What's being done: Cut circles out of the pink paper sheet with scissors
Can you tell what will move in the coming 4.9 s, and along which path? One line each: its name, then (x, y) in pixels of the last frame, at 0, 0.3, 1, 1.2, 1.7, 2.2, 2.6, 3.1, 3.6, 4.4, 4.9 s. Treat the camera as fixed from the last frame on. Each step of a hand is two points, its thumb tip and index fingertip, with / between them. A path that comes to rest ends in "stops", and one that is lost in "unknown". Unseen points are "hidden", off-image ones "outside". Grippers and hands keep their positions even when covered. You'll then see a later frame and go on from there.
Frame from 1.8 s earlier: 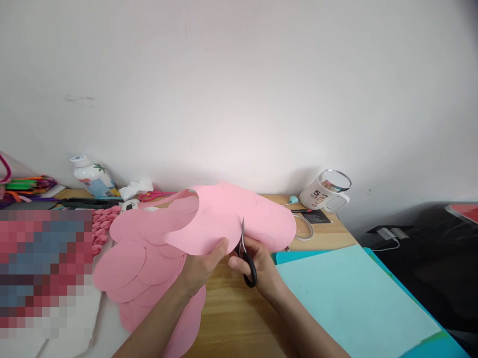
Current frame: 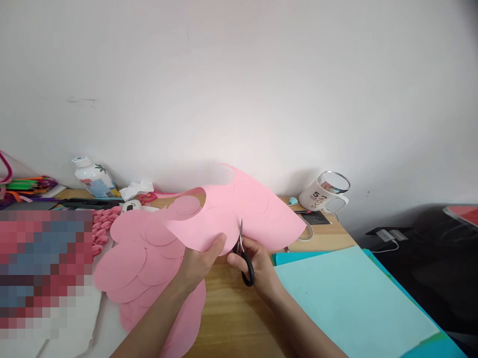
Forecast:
left hand: (227, 235)/(221, 220) (225, 237)/(223, 227) (225, 234)/(223, 225) (220, 230)/(220, 224) (227, 238)/(228, 230) (227, 236)/(228, 231) (226, 237)/(228, 235) (228, 238)/(229, 240) (228, 238)/(229, 233) (226, 237)/(227, 226) (228, 235)/(226, 234)

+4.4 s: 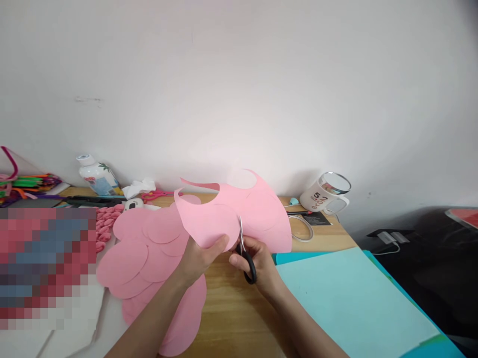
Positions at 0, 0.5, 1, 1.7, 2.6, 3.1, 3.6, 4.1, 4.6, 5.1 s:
pink paper sheet: (240, 211) (241, 211) (244, 214) (244, 214) (243, 214) (244, 213) (243, 213) (246, 214) stops
left hand: (227, 235)/(228, 225) (230, 233)/(228, 233) (232, 238)/(232, 238) (231, 238)/(230, 235) (232, 239)/(234, 231) (232, 239)/(234, 238) (232, 238)/(233, 232) (228, 235)/(229, 231) (232, 239)/(234, 233) (233, 239)/(233, 230)

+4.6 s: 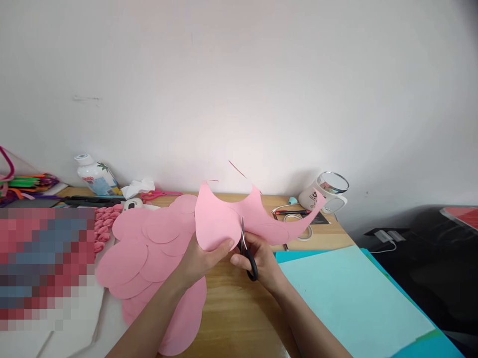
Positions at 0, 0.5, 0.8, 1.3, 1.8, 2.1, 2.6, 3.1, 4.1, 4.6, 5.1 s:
left hand: (232, 239)/(234, 233) (232, 239)/(233, 230) (232, 238)/(231, 228) (228, 236)/(229, 229) (230, 236)/(230, 233) (232, 238)/(233, 229) (232, 239)/(232, 227) (228, 236)/(229, 223) (226, 231)/(224, 228) (232, 238)/(231, 229) (231, 238)/(231, 230)

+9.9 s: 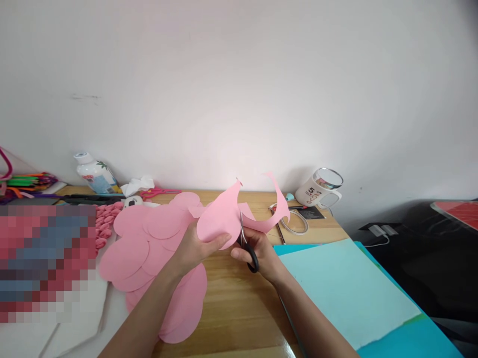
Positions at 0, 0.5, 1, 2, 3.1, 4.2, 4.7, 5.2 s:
black-handled scissors: (245, 244) (245, 245) (245, 244) (244, 243) (244, 243) hidden hidden (245, 318)
pink paper sheet: (247, 219) (247, 219) (247, 218) (246, 216) (250, 221) (257, 232) (258, 232) (230, 226)
left hand: (229, 236)/(227, 224) (227, 239)/(226, 224) (226, 234)/(224, 223) (226, 236)/(227, 224) (224, 241)/(227, 222) (223, 238)/(224, 220) (223, 230)/(224, 222) (203, 210)/(204, 222)

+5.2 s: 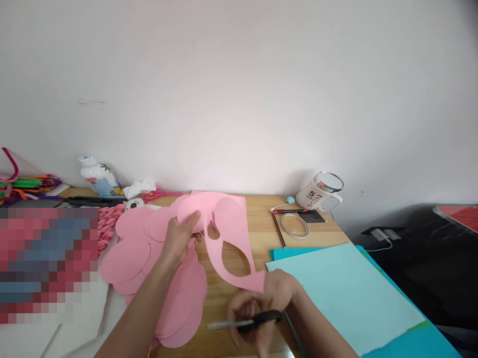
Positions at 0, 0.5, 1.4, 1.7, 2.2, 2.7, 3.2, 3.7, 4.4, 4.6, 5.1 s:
black-handled scissors: (246, 322) (239, 252) (241, 248) (242, 247) (242, 247) (242, 247) stops
pink paper sheet: (232, 229) (225, 216) (230, 204) stops
pink paper circle: (193, 213) (207, 219) (216, 227) (216, 228) (217, 228) (216, 228) (217, 230) (218, 229) stops
left hand: (205, 213)/(206, 224) (215, 218)/(220, 220) (223, 227)/(229, 231) (226, 233)/(225, 247) (226, 233)/(225, 249) (225, 235)/(228, 240) (225, 240)/(224, 247) (226, 238)/(223, 249) (224, 229)/(220, 243) (225, 234)/(222, 246) (226, 234)/(223, 241)
right hand: outside/(250, 325) (241, 253)/(232, 258) (235, 255)/(232, 255) (234, 257)/(234, 255) (235, 255)/(234, 256) (234, 255)/(238, 258) (235, 254)/(236, 253) (235, 253)/(235, 256) (232, 252)/(234, 254) (230, 253)/(233, 254) (232, 249)/(236, 253)

